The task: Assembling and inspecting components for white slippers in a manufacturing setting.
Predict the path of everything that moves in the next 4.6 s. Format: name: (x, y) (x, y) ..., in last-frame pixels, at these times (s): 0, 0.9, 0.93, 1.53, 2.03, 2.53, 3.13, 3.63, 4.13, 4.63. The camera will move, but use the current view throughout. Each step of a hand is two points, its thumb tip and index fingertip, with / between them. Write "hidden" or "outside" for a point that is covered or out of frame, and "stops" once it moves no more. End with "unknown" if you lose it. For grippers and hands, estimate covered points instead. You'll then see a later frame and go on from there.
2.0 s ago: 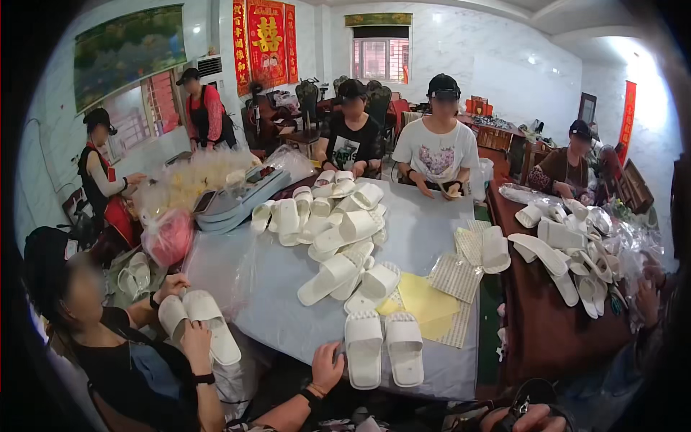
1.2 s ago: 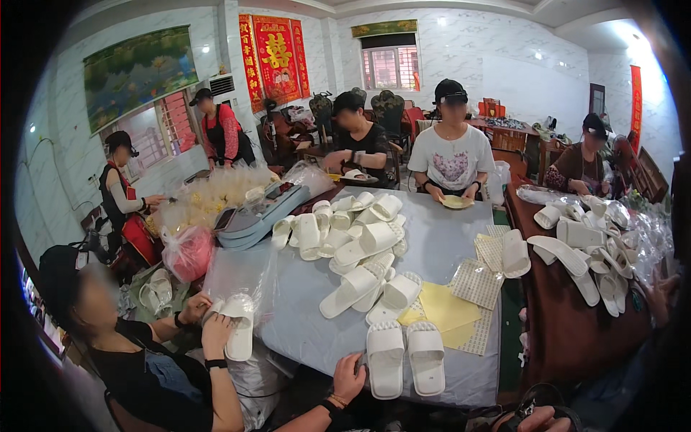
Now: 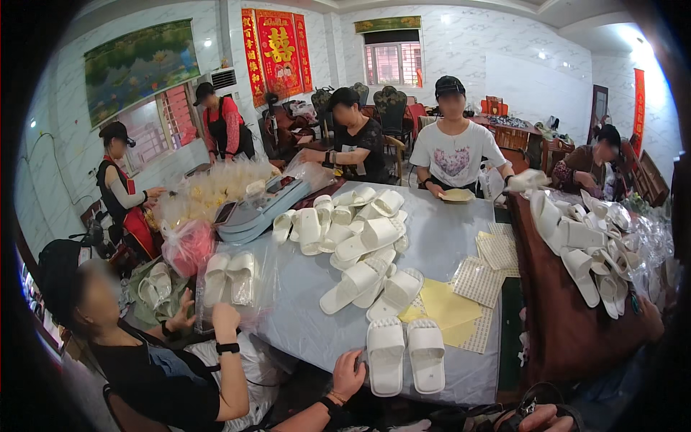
dark phone with cable: (520, 417) (523, 424) (523, 423) (513, 422) (518, 414) (519, 345) (514, 309) hidden hidden hidden
left hand: (363, 364)/(359, 352) (362, 365)/(358, 352) (362, 365)/(358, 352) (363, 366)/(360, 352) (365, 362)/(362, 350) (373, 354)/(374, 344) (372, 357)/(372, 348) (375, 349)/(373, 337) (388, 355)/(385, 346) (406, 360)/(405, 346)

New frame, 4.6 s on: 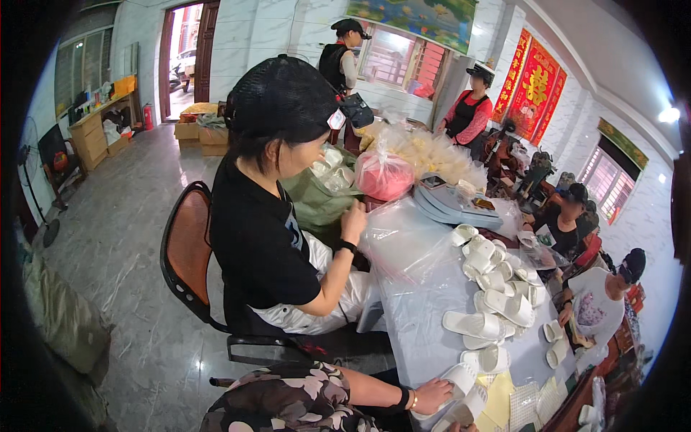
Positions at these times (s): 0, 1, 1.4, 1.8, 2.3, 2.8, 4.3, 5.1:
white slipper (left foot): (448, 389) (452, 404) (448, 392) (455, 389) (451, 390) (452, 388) (445, 391) (452, 390)
white slipper (right foot): (464, 410) (467, 415) (477, 412) (487, 409) (486, 406) (487, 404) (477, 414) (486, 410)
left hand: (437, 404)/(448, 396) (441, 413)/(450, 403) (431, 407)/(441, 401) (434, 423)/(449, 408) (430, 430)/(449, 413) (428, 431)/(446, 414) (427, 426)/(442, 410) (429, 428)/(449, 411)
right hand: (457, 423)/(462, 429) outside outside/(455, 431) outside/(443, 431) outside/(436, 431) outside (424, 425)/(426, 428) outside

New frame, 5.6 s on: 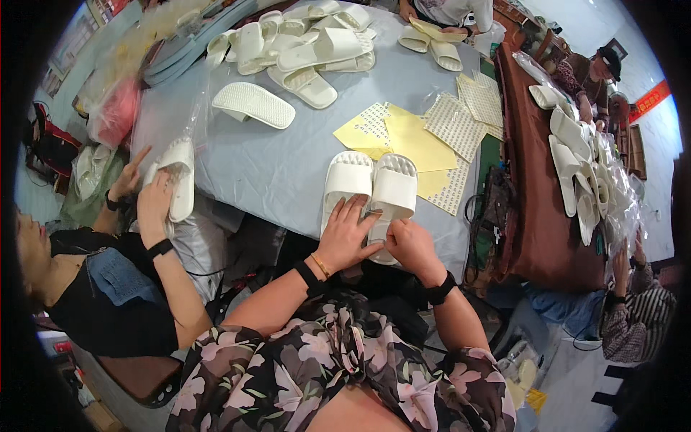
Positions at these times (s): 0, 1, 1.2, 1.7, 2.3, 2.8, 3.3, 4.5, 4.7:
white slipper (left foot): (347, 194) (340, 192) (340, 192) (340, 192) (346, 194) (347, 192) (317, 196) (248, 91) (248, 91)
white slipper (right foot): (393, 201) (389, 202) (389, 202) (390, 202) (392, 202) (392, 202) (370, 207) (289, 108) (289, 108)
left hand: (381, 243)/(379, 211) (384, 244)/(381, 210) (383, 245)/(381, 211) (383, 245)/(381, 211) (382, 244)/(380, 209) (380, 241)/(379, 211) (390, 212)/(369, 185) (325, 205)/(321, 186) (325, 204)/(320, 186)
right hand: (390, 236)/(394, 236) (398, 234)/(400, 234) (396, 225)/(398, 226) (396, 223)/(401, 216) (389, 228)/(399, 229) (397, 229)/(405, 228) (422, 222)/(423, 221) (535, 184)/(540, 184) (561, 207)/(562, 212)

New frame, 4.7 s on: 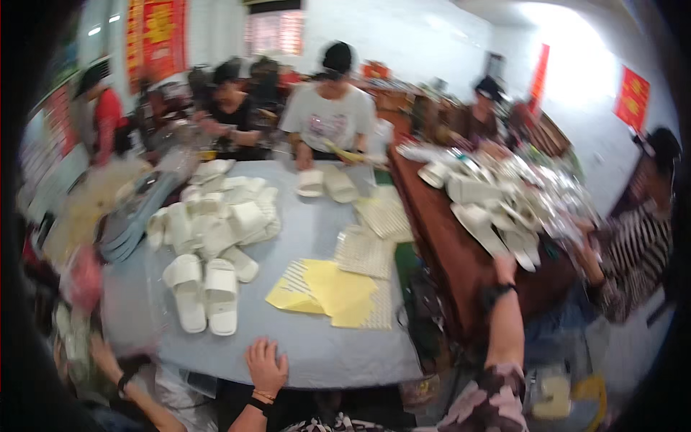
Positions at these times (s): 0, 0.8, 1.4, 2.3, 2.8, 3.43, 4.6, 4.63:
white slipper (left foot): (479, 229) (482, 231) (557, 243) (262, 357) (259, 364) (271, 355) (284, 353) (285, 350)
white slipper (right foot): (516, 244) (516, 244) (512, 233) (305, 335) (308, 337) (325, 333) (342, 333) (341, 333)
left hand: (281, 357)/(271, 344) (284, 358)/(275, 345) (285, 354)/(274, 339) (264, 359)/(262, 344) (262, 368)/(261, 357) (269, 356)/(269, 346) (285, 353)/(285, 346) (285, 351)/(285, 344)
right hand: (495, 254)/(499, 256) (500, 246)/(498, 247) (566, 243)/(562, 236) (320, 367)/(323, 361) (322, 358)/(331, 343) (344, 339)/(344, 338) (368, 344)/(364, 343) (367, 343)/(362, 343)

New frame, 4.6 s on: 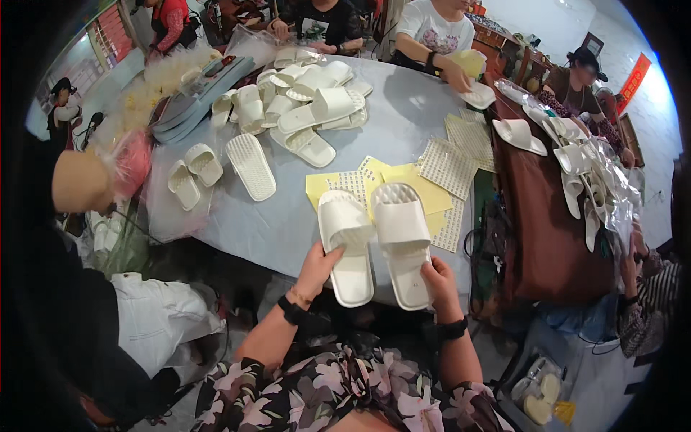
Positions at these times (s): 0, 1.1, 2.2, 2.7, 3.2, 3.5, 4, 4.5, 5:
white slipper (left foot): (347, 246) (355, 229) stops
left hand: (342, 249)/(343, 241) (397, 290)/(399, 260) (398, 290)/(400, 261) (397, 291)/(398, 261) (398, 291)/(398, 259) (399, 292)/(397, 259) (398, 291)/(397, 259) (392, 278)/(389, 255) (400, 253)/(382, 233)
right hand: (426, 263)/(420, 261) (408, 282)/(409, 278) (408, 282)/(411, 278) (410, 263)/(413, 261) (409, 281)/(412, 278) (411, 264)/(414, 263) (409, 256)/(415, 252) (423, 250)/(427, 250) (430, 249)/(432, 239)

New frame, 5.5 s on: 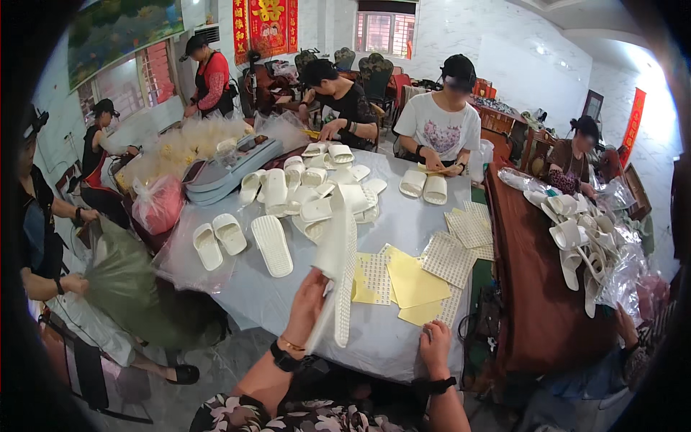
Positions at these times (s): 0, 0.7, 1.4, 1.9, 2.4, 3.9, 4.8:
white slipper (left foot): (330, 265) (262, 266) (260, 274) (240, 266) (205, 237) (269, 195) (260, 220)
white slipper (right foot): (345, 275) (315, 283) (288, 281) (269, 280) (237, 257) (274, 183) (258, 206)
left hand: (320, 286)/(330, 269) (256, 296)/(271, 280) (261, 288)/(273, 271) (253, 293)/(254, 274) (219, 275)/(212, 242) (270, 199)/(263, 175) (286, 263)/(307, 256)
right hand: (424, 336)/(427, 327) (427, 336)/(429, 328) (431, 329)/(434, 325) (425, 337)/(428, 329) (420, 338)/(423, 331) (432, 336)/(431, 330) (531, 348)/(522, 330)

